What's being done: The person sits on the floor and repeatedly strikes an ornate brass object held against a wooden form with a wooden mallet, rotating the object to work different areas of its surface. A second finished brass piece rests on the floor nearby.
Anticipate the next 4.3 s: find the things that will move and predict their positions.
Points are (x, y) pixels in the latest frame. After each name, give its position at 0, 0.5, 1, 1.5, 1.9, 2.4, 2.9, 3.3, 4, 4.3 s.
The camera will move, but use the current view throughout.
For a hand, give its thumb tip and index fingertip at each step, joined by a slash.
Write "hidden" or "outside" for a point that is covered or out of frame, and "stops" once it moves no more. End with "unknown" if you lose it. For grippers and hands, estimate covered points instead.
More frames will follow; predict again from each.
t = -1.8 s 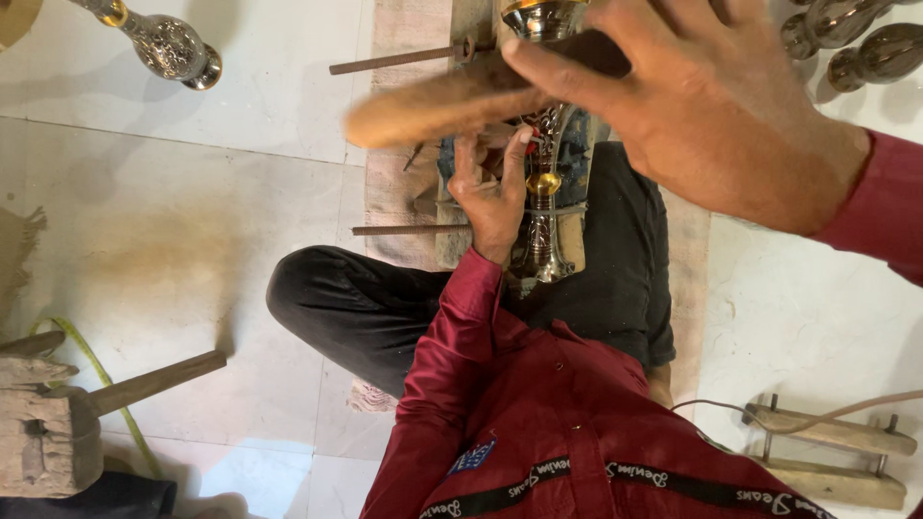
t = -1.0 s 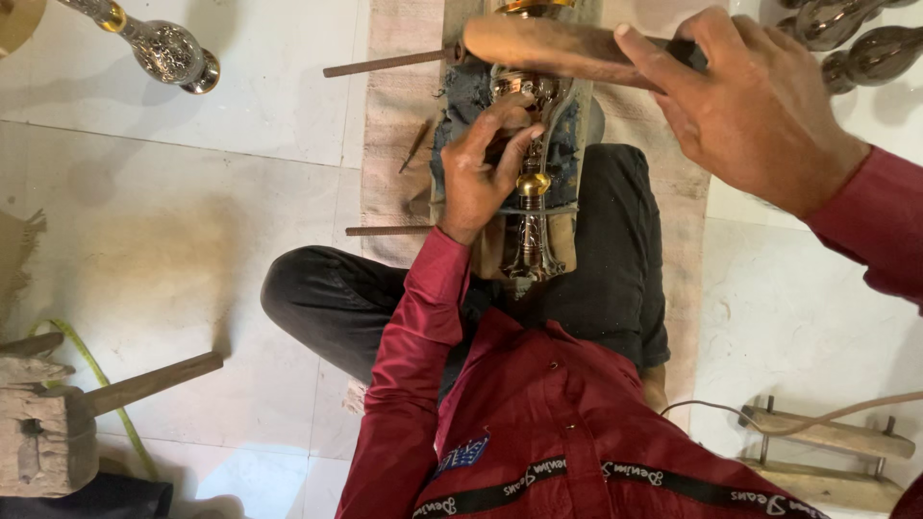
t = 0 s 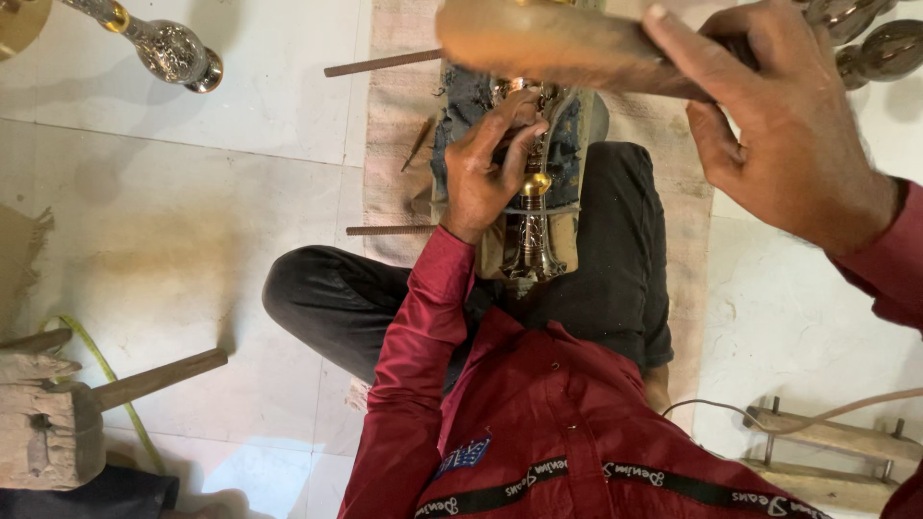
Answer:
wooden mallet stick: (613, 53) (614, 88) (596, 89) (582, 66) (581, 69) (607, 52) (584, 18) (555, 50) (552, 48) (533, 52)
small metal chisel: (522, 112) (522, 113) (523, 114) (523, 115) (522, 114) (500, 111) stops
left hand: (533, 132)/(524, 98) (528, 133)/(532, 113) (530, 133)/(536, 113) (530, 133)/(525, 94) (531, 129)/(530, 100) (515, 125)/(492, 85) (516, 121)/(490, 82) (518, 119)/(501, 103) stops
right hand: (729, 87)/(641, 61) (697, 107)/(643, 70) (684, 104)/(619, 71) (643, 115)/(610, 49) (668, 104)/(624, 52) (671, 84)/(631, 50) (683, 30)/(624, 9) (663, 52)/(565, 10) (646, 54)/(552, 10) (644, 73)/(546, 11)

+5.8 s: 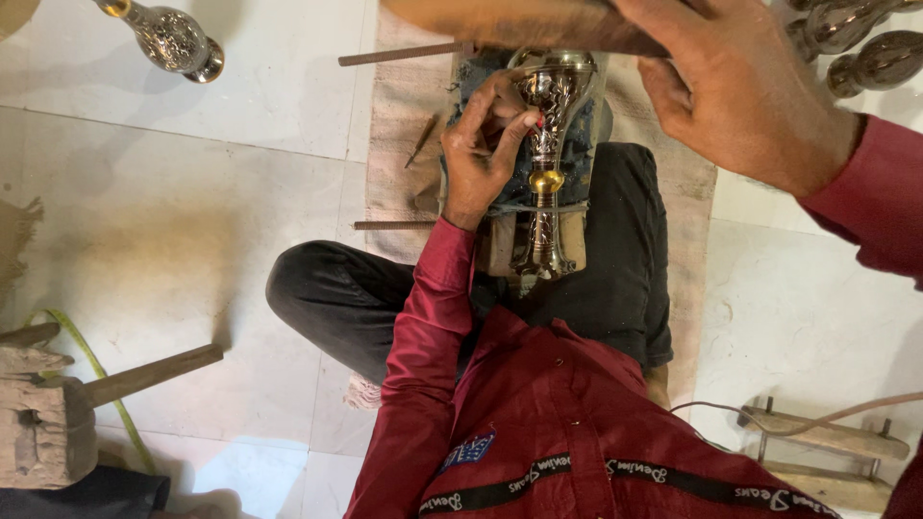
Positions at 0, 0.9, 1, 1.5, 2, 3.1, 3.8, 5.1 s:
wooden mallet stick: (577, 22) (611, 28) (604, 28) (502, 35) (495, 67) (542, 64) (544, 73) (541, 80)
small metal chisel: (519, 104) (496, 116) (497, 117) (494, 123) (491, 122) hidden hidden hidden
left hand: (532, 115)/(515, 82) (513, 114)/(479, 88) (513, 116)/(475, 93) (512, 118)/(477, 100) (509, 118)/(478, 103) (520, 120)/(496, 116) (517, 122)/(491, 106) (515, 122)/(494, 104)
right hand: (665, 56)/outside (679, 51)/(622, 18) (682, 44)/(622, 12) (609, 54)/(522, 8) (588, 70)/(503, 36) (627, 60)/(524, 41) (620, 68)/(550, 51) (641, 79)/(555, 59)

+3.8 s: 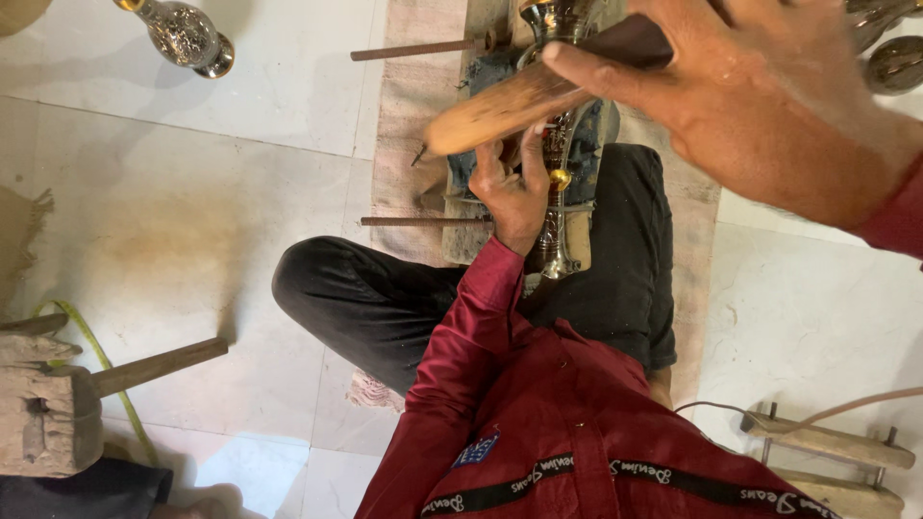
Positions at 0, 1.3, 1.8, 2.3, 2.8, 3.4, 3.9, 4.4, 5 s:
wooden mallet stick: (570, 78) (564, 85) (564, 77) (589, 69) (621, 38) (588, 99) (626, 96) (658, 125) (669, 142)
small metal chisel: hidden hidden hidden (511, 125) (521, 128) hidden hidden (559, 106) (608, 126)
left hand: (534, 125)/(508, 108) (532, 125)/(512, 106) (531, 121)/(513, 103) (528, 123)/(506, 107) (538, 127)/(514, 116) (536, 137)/(529, 121) (530, 129)/(522, 121) (580, 120)/(593, 94) (584, 113)/(635, 114)
right hand: (645, 74)/(577, 56) (663, 85)/(579, 64) (664, 79)/(584, 63) (683, 66)/(606, 50) (704, 52)/(637, 22) (624, 123)/(562, 97) (647, 120)/(582, 90) (669, 181)/(688, 119) (672, 204)/(694, 143)

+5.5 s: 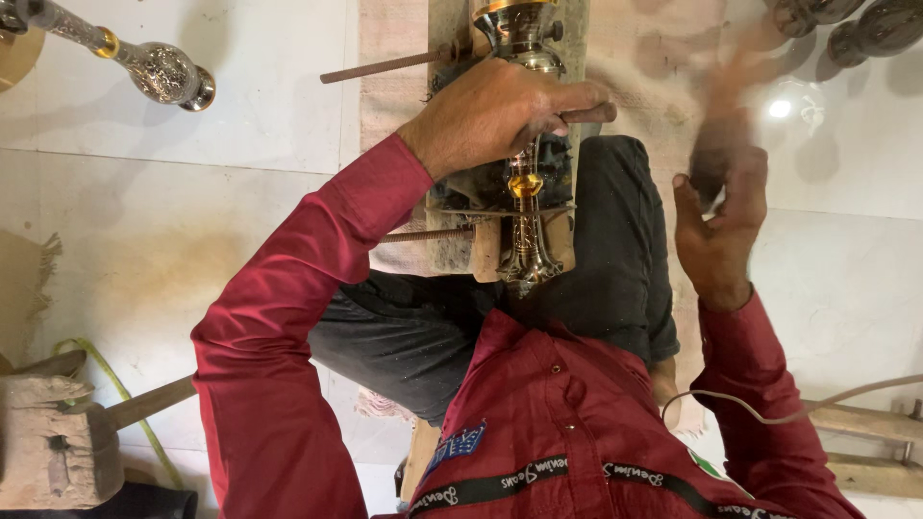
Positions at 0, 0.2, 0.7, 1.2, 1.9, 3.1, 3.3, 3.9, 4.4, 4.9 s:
wooden mallet stick: (724, 123) (761, 112) (709, 133) (681, 137) (718, 151) (661, 130) (641, 137) (643, 98) (631, 90) (685, 116)
small metal chisel: (580, 114) (580, 113) (584, 113) (586, 115) (588, 118) (537, 112) (501, 95) (528, 105) (533, 114) (553, 114)
left hand: (562, 125)/(609, 93) (552, 126)/(614, 90) (551, 123)/(607, 91) (555, 120)/(614, 90) (544, 115)/(625, 93) (527, 126)/(558, 90) (516, 109)/(519, 68) (526, 121)/(543, 80) (519, 129)/(541, 116) (533, 123)/(573, 88)
right hand: (682, 181)/(713, 140) (691, 190)/(740, 127) (689, 184)/(716, 140) (688, 192)/(742, 140) (695, 196)/(734, 148) (676, 184)/(680, 129) (672, 185)/(671, 129) (704, 147)/(681, 99) (677, 139)/(660, 90) (687, 157)/(704, 101)

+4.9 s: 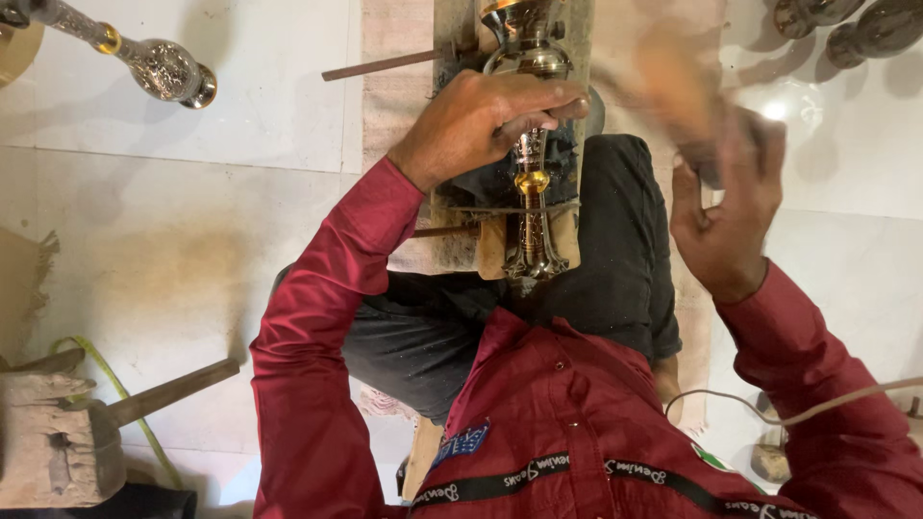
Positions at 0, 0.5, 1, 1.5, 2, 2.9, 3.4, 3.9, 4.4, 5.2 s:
wooden mallet stick: (692, 115) (675, 101) (662, 91) (659, 76) (665, 100) (680, 70) (646, 41) (677, 64) (690, 69) (681, 52)
small metal chisel: (557, 112) (552, 93) (546, 97) (556, 102) (554, 109) (524, 94) (526, 97) (534, 94) (541, 92) (483, 83)
left hand: (536, 122)/(578, 85) (543, 106)/(577, 70) (540, 113)/(560, 69) (538, 117)/(568, 82) (539, 114)/(595, 69) (531, 94)/(519, 62) (529, 99)/(523, 76) (529, 102)/(539, 83) (542, 102)/(552, 69) (494, 81)/(453, 49)
right hand: (693, 158)/(713, 100) (692, 161)/(701, 97) (717, 124)/(687, 73) (713, 115)/(699, 61) (710, 144)/(725, 84) (740, 100)/(698, 60) (742, 90)/(677, 48) (737, 104)/(673, 59) (753, 105)/(708, 47) (730, 102)/(696, 44)

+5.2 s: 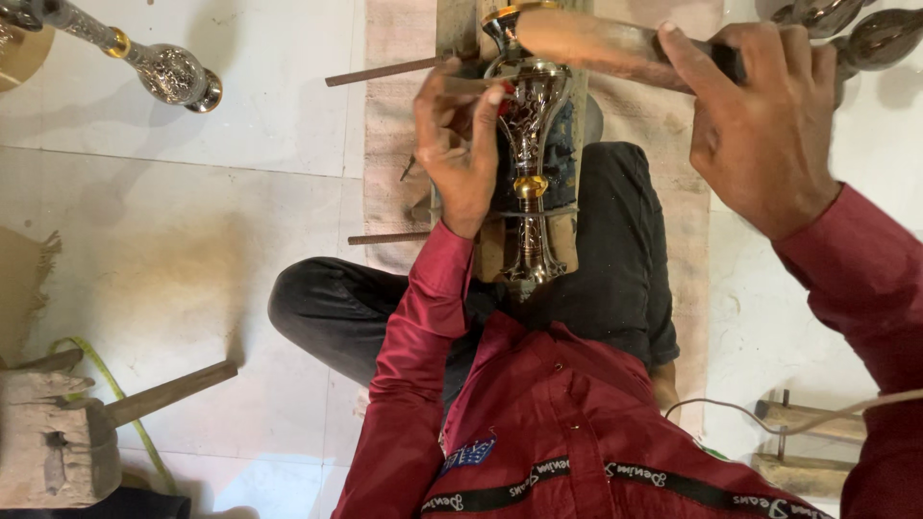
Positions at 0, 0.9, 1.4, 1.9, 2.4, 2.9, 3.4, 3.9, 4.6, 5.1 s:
wooden mallet stick: (671, 61) (624, 154) (617, 151) (734, 141) (726, 144) (723, 142) (658, 156) (674, 161) (647, 166) (612, 159)
small metal chisel: (480, 89) (575, 103) (580, 116) (579, 121) (579, 116) (578, 119) (575, 122) (577, 125) (575, 128) (562, 107)
left hand: (490, 87)/(450, 57) (565, 117)/(605, 69) (549, 124)/(603, 99) (540, 126)/(605, 100) (548, 124)/(605, 99) (536, 120)/(606, 98) (545, 129)/(603, 103) (546, 131)/(601, 110) (548, 134)/(603, 108) (545, 116)/(590, 78)
right hand: (719, 108)/(685, 53) (626, 198)/(652, 146) (631, 202)/(647, 143) (669, 188)/(717, 136) (674, 190)/(721, 138) (669, 187)/(720, 139) (666, 195)/(705, 154) (666, 210)/(701, 170) (652, 224)/(673, 169) (617, 209)/(640, 154)

